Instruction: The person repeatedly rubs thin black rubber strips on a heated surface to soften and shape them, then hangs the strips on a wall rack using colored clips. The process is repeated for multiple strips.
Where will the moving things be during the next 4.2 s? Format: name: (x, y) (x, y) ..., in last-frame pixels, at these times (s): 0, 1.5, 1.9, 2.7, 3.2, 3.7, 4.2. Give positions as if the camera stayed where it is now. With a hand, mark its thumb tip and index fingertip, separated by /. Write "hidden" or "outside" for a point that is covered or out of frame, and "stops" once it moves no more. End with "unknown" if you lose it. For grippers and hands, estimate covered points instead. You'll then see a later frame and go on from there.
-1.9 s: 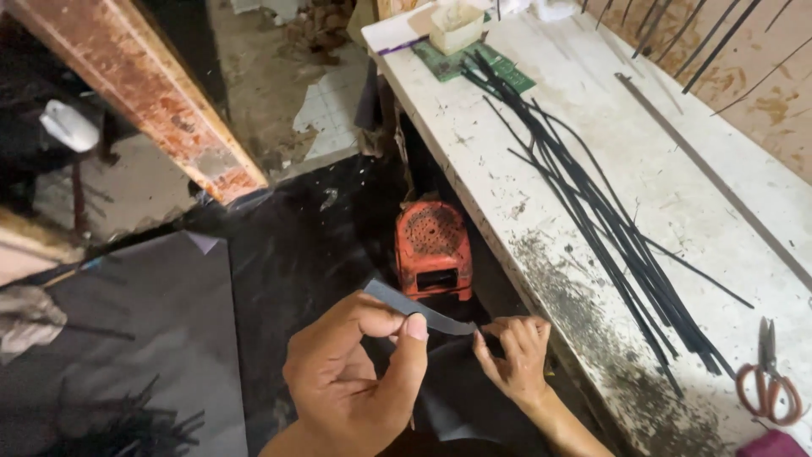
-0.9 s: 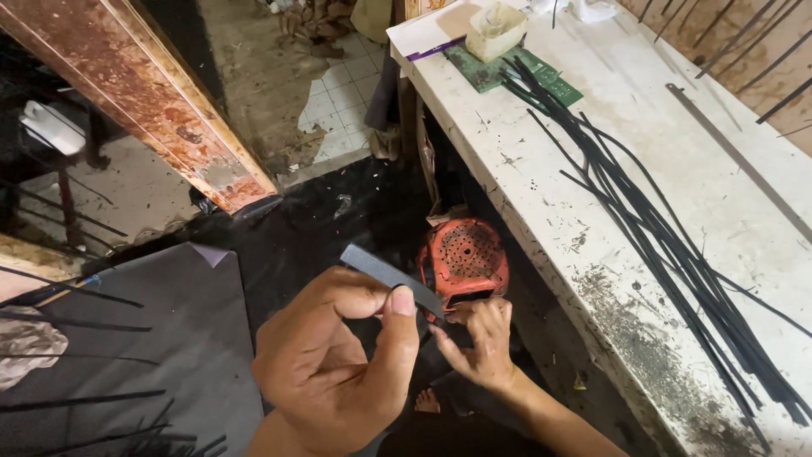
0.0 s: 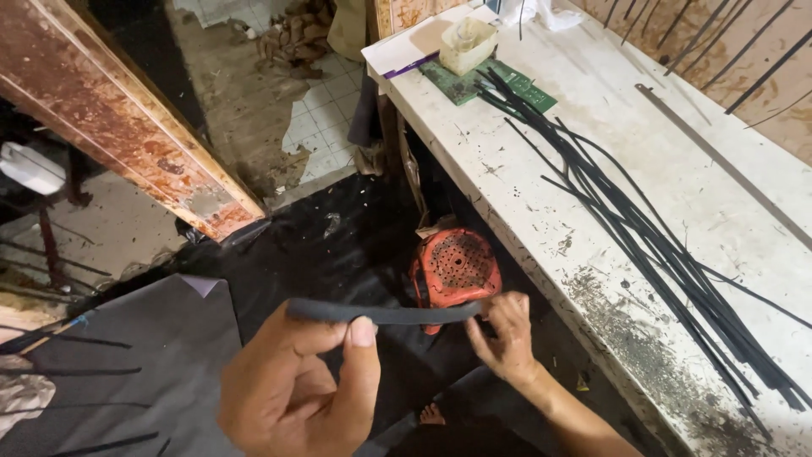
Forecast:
black rubber strip: (431, 315) outside outside outside outside hidden hidden
left hand: (362, 327)/(347, 338) (505, 47)/(508, 69) (485, 17)/(487, 37) unknown
right hand: (469, 316)/(477, 317) outside outside outside outside outside unknown

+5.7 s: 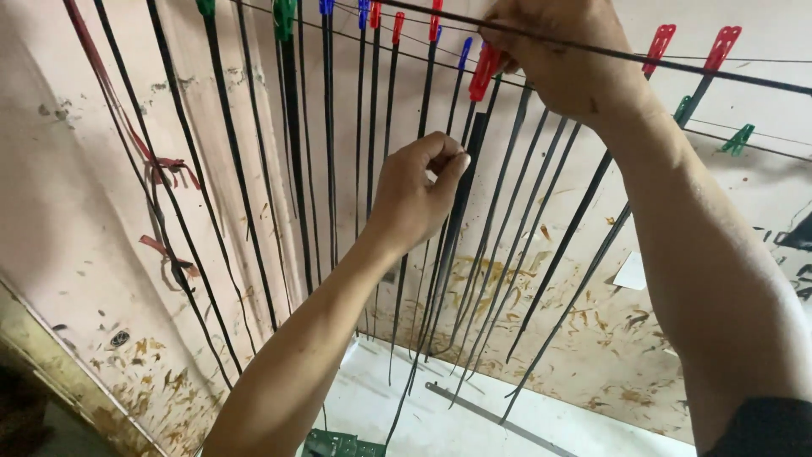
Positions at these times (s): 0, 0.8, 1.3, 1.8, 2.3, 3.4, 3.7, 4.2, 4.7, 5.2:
black rubber strip: (444, 260) (442, 259) (438, 261) (443, 247) (411, 225) (376, 230) (388, 213) stops
red plastic clip: (483, 70) (480, 83) (481, 82) (476, 69) (424, 52) (393, 51) hidden hidden hidden hidden
left hand: (465, 161)/(463, 171) (463, 148)/(459, 161) (460, 146)/(459, 157) (445, 168)/(445, 146) (414, 238)/(407, 206) (396, 296)/(382, 262) (435, 383)/(436, 364) outside outside outside
right hand: (483, 27)/(496, 54) (481, 38)/(487, 51) (485, 42)/(489, 59) (476, 18)/(505, 49) (425, 1)/(437, 30) unknown

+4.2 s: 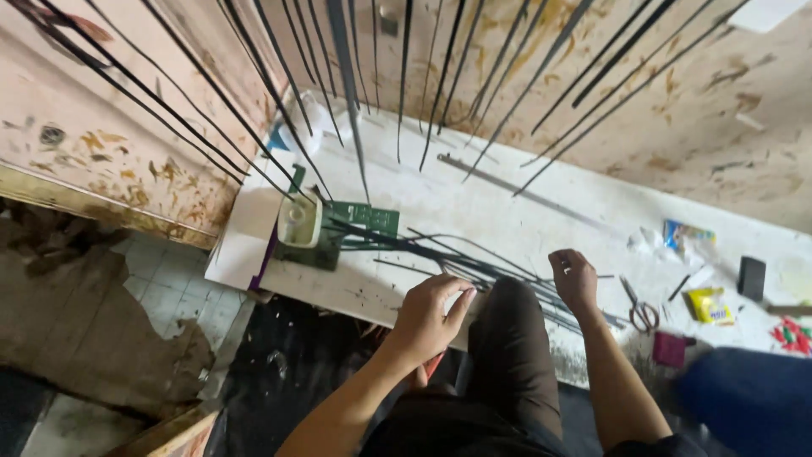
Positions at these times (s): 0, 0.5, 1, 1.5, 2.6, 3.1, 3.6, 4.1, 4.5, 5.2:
black rubber strip: hidden hidden hidden hidden (505, 294) (533, 305) (507, 300) (554, 329) (617, 344) (739, 383)
left hand: (475, 292)/(474, 289) (496, 300)/(497, 298) (497, 308)/(499, 302) (561, 360)/(560, 352) (550, 412)/(549, 409) (573, 437)/(576, 430) (610, 396)/(608, 384) (651, 358)/(650, 343) (688, 352)/(688, 344) (730, 379)/(737, 379)
right hand: (551, 254)/(556, 255) (510, 312)/(515, 298) (489, 300)/(491, 284) (488, 291)/(489, 278) (515, 300)/(513, 288) (555, 306)/(557, 308) (549, 314)/(546, 310) (615, 322)/(611, 324) (685, 347)/(680, 344) (758, 400)/(761, 396)

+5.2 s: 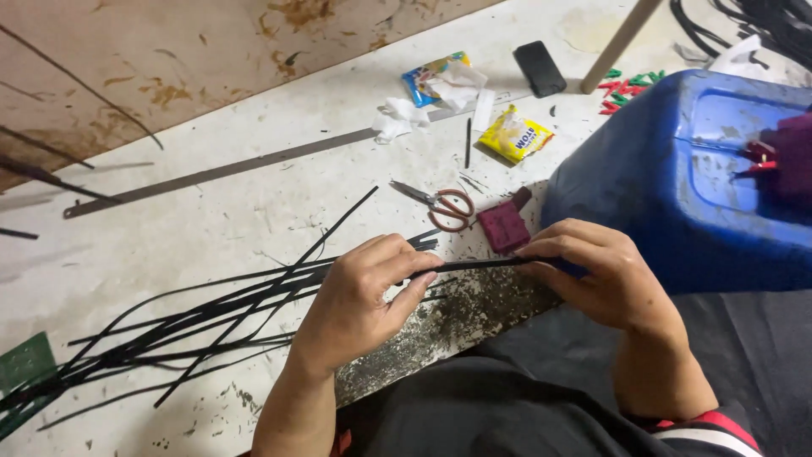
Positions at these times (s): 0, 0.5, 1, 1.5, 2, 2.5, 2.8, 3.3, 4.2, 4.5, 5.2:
black rubber strip: (463, 265) (538, 252) (737, 193) outside outside outside outside outside outside outside outside
left hand: (432, 275)/(445, 265) (484, 262)/(498, 248) (686, 208)/(696, 177) outside outside outside/(809, 131) outside (809, 143)/outside outside outside/(810, 162) outside/(805, 172)
right hand: (524, 265)/(520, 255) (635, 255)/(636, 252) outside outside outside outside outside outside outside outside outside

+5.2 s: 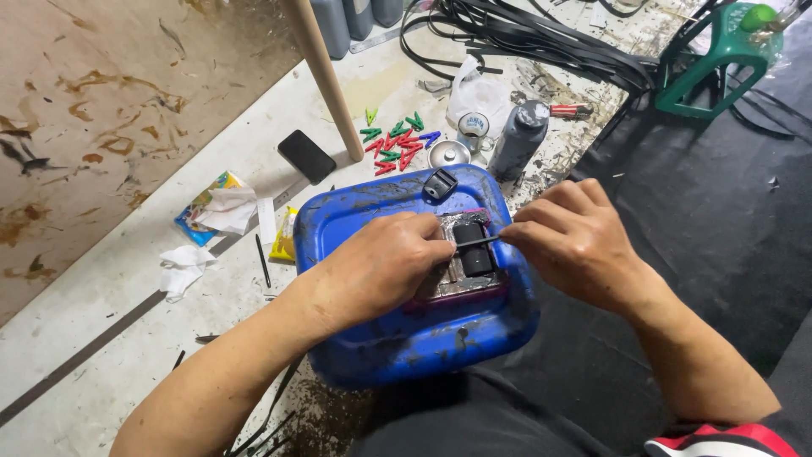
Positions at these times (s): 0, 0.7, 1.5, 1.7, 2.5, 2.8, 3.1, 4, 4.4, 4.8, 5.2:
black rubber strip: (469, 242) (465, 242) (365, 262) (369, 261) (447, 245) (470, 238) (472, 238) (462, 245) (464, 246) (438, 244) (459, 240)
left hand: (434, 254)/(425, 276) (420, 253)/(416, 270) (304, 293)/(326, 279) (310, 291)/(332, 281) (397, 263)/(393, 271) (421, 256)/(421, 267) (433, 255)/(430, 268) (435, 250)/(427, 267) (439, 252)/(435, 266) (411, 254)/(405, 266) (432, 253)/(430, 261)
right hand: (507, 230)/(509, 238) (510, 234)/(509, 233) (446, 236)/(443, 238) (450, 237)/(447, 237) (525, 225)/(524, 225) (551, 220)/(547, 220) (553, 224)/(549, 221) (487, 239)/(486, 245) (480, 240)/(481, 242) (459, 236)/(457, 239) (475, 234)/(475, 237)

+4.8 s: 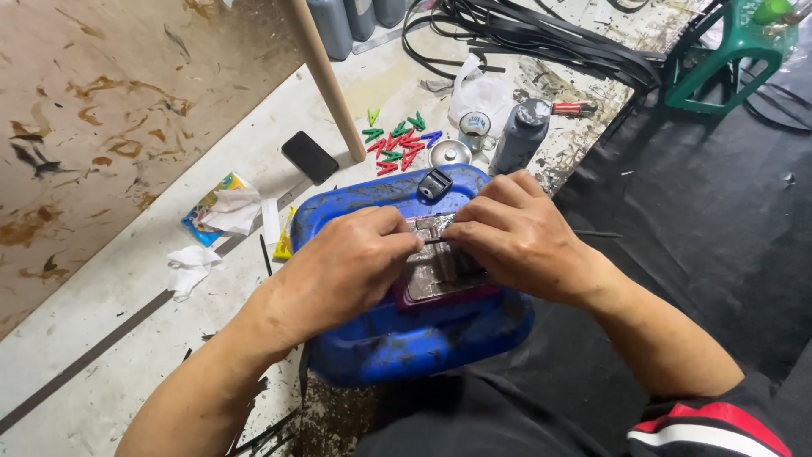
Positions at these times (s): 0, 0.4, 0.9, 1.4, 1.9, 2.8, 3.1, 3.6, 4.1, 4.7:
black rubber strip: (431, 241) (453, 238) (465, 236) (466, 236) (470, 236) (468, 236) (460, 239) (458, 240) (459, 240) (469, 240)
left hand: (406, 251)/(399, 263) (427, 250)/(425, 258) (439, 245)/(436, 256) (434, 246)/(436, 255) stops
right hand: (451, 234)/(450, 236) (468, 232)/(469, 234) (481, 226)/(484, 234) (489, 226)/(491, 232) (500, 227)/(504, 232) (496, 228)/(502, 232) (479, 232)/(483, 237) (476, 234)/(479, 241) (476, 232)/(481, 241) (494, 231)/(502, 238)

